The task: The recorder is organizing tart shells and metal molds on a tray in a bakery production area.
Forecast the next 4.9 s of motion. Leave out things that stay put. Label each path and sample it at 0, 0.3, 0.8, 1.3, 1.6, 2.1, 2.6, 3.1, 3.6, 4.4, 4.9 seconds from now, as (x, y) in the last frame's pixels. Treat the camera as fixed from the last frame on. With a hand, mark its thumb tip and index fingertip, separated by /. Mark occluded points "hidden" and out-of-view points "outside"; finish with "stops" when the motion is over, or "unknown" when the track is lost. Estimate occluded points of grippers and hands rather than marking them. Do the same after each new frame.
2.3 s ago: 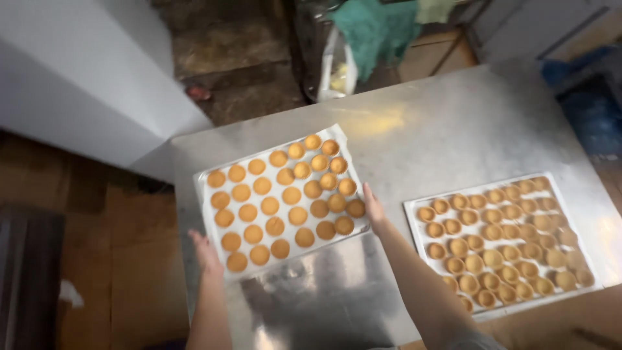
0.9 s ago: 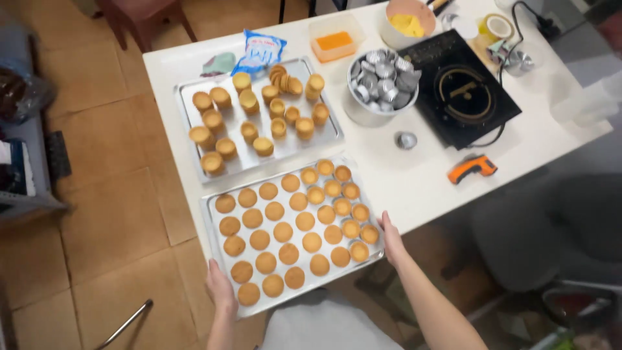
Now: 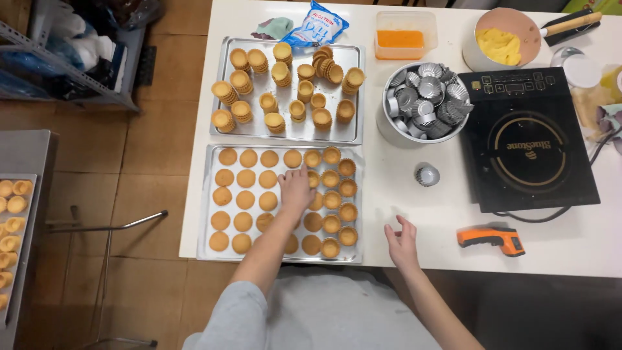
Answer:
golden tart shell: (313, 180) (312, 178) (313, 216) (282, 205) (286, 200) (316, 175) stops
golden tart shell: (312, 157) (312, 157) (312, 157) (312, 157) (312, 157) (312, 157) (315, 157) (313, 181) (313, 204) (315, 158) (315, 158)
fluted metal tart mold: (313, 181) (313, 178) (317, 211) (332, 202) (351, 217) (362, 225) (368, 227) (355, 199) hidden hidden hidden
fluted metal tart mold: (312, 159) (312, 159) (312, 159) (312, 159) (312, 159) (312, 159) (315, 155) (314, 174) (332, 204) (366, 223) (376, 211)
left hand: (316, 192)/(304, 165) (318, 188)/(307, 160) (310, 206)/(325, 210) (286, 204)/(286, 193) (291, 203)/(286, 183) (314, 180)/(319, 156) (316, 166)/(312, 140) (307, 164)/(317, 162) (313, 191)/(321, 192) (316, 163)/(319, 143) (325, 157)/(336, 137)
right hand: (387, 228)/(398, 217) (401, 230)/(410, 218) (316, 236)/(314, 195) (337, 195)/(328, 191) (351, 204)/(350, 205) (360, 213)/(360, 215) (365, 213)/(364, 217) (344, 197)/(344, 192) (328, 212)/(331, 195) (367, 213)/(367, 205) (380, 203)/(375, 194)

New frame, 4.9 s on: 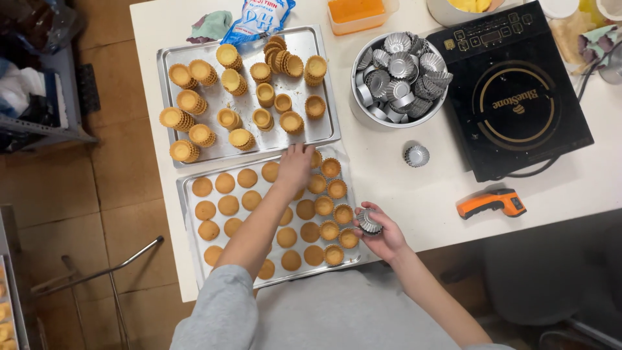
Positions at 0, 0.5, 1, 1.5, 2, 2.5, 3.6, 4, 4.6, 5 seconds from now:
golden tart shell: (294, 172) (295, 172) (297, 187) hidden hidden hidden hidden hidden hidden hidden
golden tart shell: (315, 158) (315, 158) (315, 158) (315, 158) (307, 155) (306, 219) (300, 201) (296, 194) (293, 194) (290, 194)
golden tart shell: (317, 184) (317, 184) (317, 184) (317, 184) (317, 184) (317, 184) (317, 184) (317, 184) (315, 185) (319, 197)
fluted metal tart mold: (369, 222) (381, 217) (375, 209) (376, 214) (375, 224) hidden hidden hidden hidden hidden
fluted metal tart mold: (315, 160) (315, 160) (315, 160) (315, 160) (307, 156) (304, 214) (354, 219) (366, 223) (369, 219) (369, 209)
left hand: (305, 172)/(311, 148) (301, 178)/(297, 157) (302, 196)/(300, 177) (309, 179)/(299, 154) (312, 167)/(307, 145) (313, 207)/(319, 208) (311, 205)/(301, 191) (305, 203)/(297, 178) (305, 193)/(310, 178) (321, 196)/(325, 186)
right hand: (371, 215)/(365, 205) (382, 203)/(377, 203) (373, 196)/(372, 197) (375, 197)/(372, 201) (374, 207)/(372, 211) (313, 237)/(316, 207) (352, 216)/(346, 207) (368, 214)/(357, 210) (369, 214)/(360, 207) (358, 215)/(353, 210)

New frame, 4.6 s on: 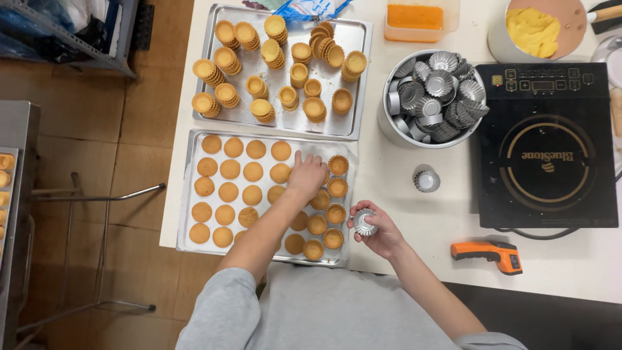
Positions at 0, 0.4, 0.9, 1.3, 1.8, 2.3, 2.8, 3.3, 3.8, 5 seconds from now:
golden tart shell: (323, 175) (322, 186) (335, 227) (339, 216) (300, 174) (301, 172) (295, 171) stops
golden tart shell: (320, 199) (320, 199) (320, 199) (320, 199) (320, 199) (320, 199) (320, 199) (320, 199) (316, 193) (331, 223)
fluted metal tart mold: (323, 180) (323, 182) (343, 224) (350, 217) (377, 222) (378, 221) (374, 216) (404, 200) (421, 172) (425, 175)
fluted metal tart mold: (320, 200) (320, 200) (320, 200) (320, 200) (320, 200) (320, 200) (320, 200) (320, 200) hidden (335, 222)
left hand: (311, 181)/(320, 167) (324, 186)/(331, 178) (335, 214)/(352, 210) (338, 199)/(359, 204) (308, 182)/(298, 161) (315, 182)/(300, 153) (379, 234)/(376, 200) (366, 223)/(353, 187) (330, 213)/(323, 191) (325, 214)/(348, 213)
right hand: (366, 217)/(360, 208) (354, 215)/(352, 209) (337, 237)/(334, 207) (350, 233)/(346, 205) (388, 223)/(371, 204) (382, 218)/(373, 206) (374, 209)/(367, 197) (409, 200)/(403, 191) (417, 175)/(437, 166) (340, 242)/(340, 207)

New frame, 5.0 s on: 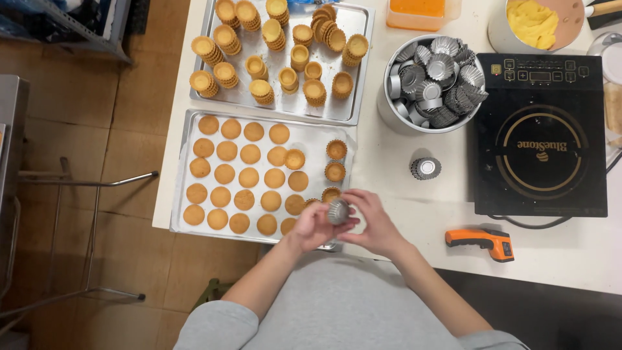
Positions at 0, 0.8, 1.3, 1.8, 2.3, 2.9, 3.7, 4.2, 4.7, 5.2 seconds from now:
golden tart shell: (333, 213) (320, 209) (307, 207) (290, 181) (303, 162) (297, 160) stops
golden tart shell: (318, 211) (318, 211) (318, 211) (318, 211) (318, 211) (319, 208) (326, 221) (319, 232) (315, 231) hidden
fluted metal tart mold: (338, 211) (391, 207) (430, 170) (427, 175) stops
fluted metal tart mold: hidden hidden (318, 212) (318, 212) (318, 212) (334, 213) (357, 216) (368, 222) (362, 219) hidden
left hand: (328, 205)/(350, 205) (327, 218)/(323, 197) (317, 210)/(310, 192) (299, 186)/(290, 167) (315, 174)/(306, 147) (325, 219)/(321, 196) (334, 214)/(341, 215) (324, 246)/(321, 217) (320, 242)/(318, 214) (327, 216)/(341, 215)
right hand: (342, 232)/(344, 197) (385, 205)/(385, 195) (435, 165)/(449, 164) (433, 170)/(436, 163) (416, 195)/(423, 182) (362, 217)/(364, 205) (343, 235)/(347, 209) (364, 221)/(363, 212) (359, 220)/(354, 207) (331, 249)/(332, 216)

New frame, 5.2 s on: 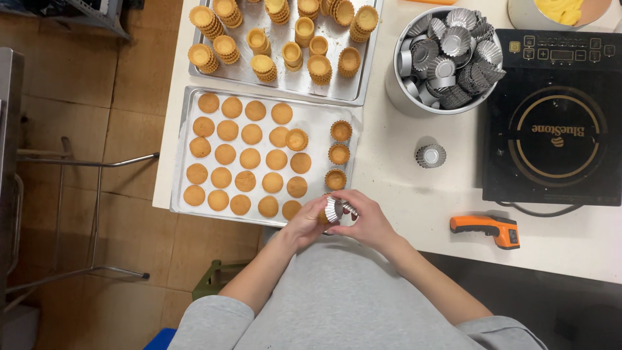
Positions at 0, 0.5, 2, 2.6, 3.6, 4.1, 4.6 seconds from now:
golden tart shell: (326, 214) (327, 216) (321, 205) (332, 210) (336, 206) (328, 204) (322, 208)
fluted metal tart mold: hidden hidden (357, 214) (359, 211) (361, 207) (389, 202) (391, 196)
fluted metal tart mold: (334, 209) (336, 217) (337, 206) (344, 208) (348, 206) (394, 179) (403, 189)
left hand: (327, 198)/(340, 197) (328, 196)/(344, 201) (335, 208)/(337, 194) (328, 196)/(343, 195) (334, 187)/(350, 192) (334, 196)/(340, 192) (325, 212)/(330, 193)
right hand: (330, 231)/(331, 198) (328, 238)/(329, 205) (339, 225)/(340, 199) (336, 226)/(343, 197) (340, 219)/(346, 192) (390, 193)/(389, 170) (408, 192)/(403, 197)

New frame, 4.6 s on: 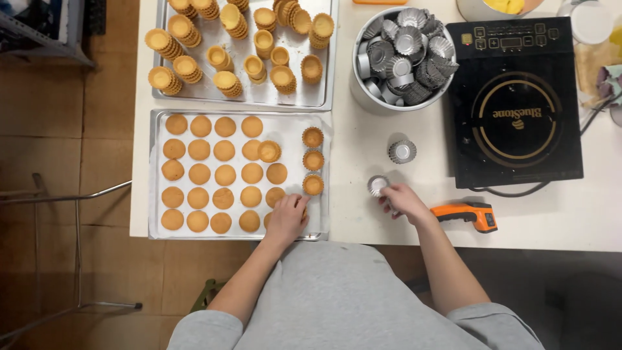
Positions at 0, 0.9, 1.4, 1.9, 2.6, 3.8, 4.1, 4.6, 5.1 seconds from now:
golden tart shell: (313, 185) (316, 184) (314, 199) (297, 202) hidden hidden hidden hidden hidden
golden tart shell: (313, 159) (313, 159) (313, 159) (313, 159) (313, 159) (305, 178) (310, 184) hidden hidden
fluted metal tart mold: (367, 194) (370, 184) (377, 184) stops
fluted metal tart mold: (378, 186) (338, 181) (338, 181) (338, 181) (338, 181) (338, 181) hidden hidden hidden
fluted metal tart mold: (313, 186) (317, 192) (319, 196) (316, 197) (368, 203) hidden hidden hidden hidden
fluted metal tart mold: (313, 160) (313, 160) (313, 160) (313, 160) (313, 160) (349, 180) (344, 178) (341, 174) (341, 174)
left hand: (306, 217)/(308, 198) (320, 194)/(314, 164) (314, 195)/(327, 186) (300, 192)/(312, 188) (313, 194)/(313, 172) (314, 179)/(316, 170) (310, 189)/(316, 168) (310, 193)/(311, 176) (303, 214)/(312, 195)
right hand: (384, 187)/(381, 193) (375, 178)/(374, 169) (323, 218)/(332, 177) (305, 218)/(311, 187) (367, 204)/(371, 193) (347, 183)/(344, 168) (347, 179)/(354, 169) (351, 192)/(360, 180) (336, 189)/(341, 177)

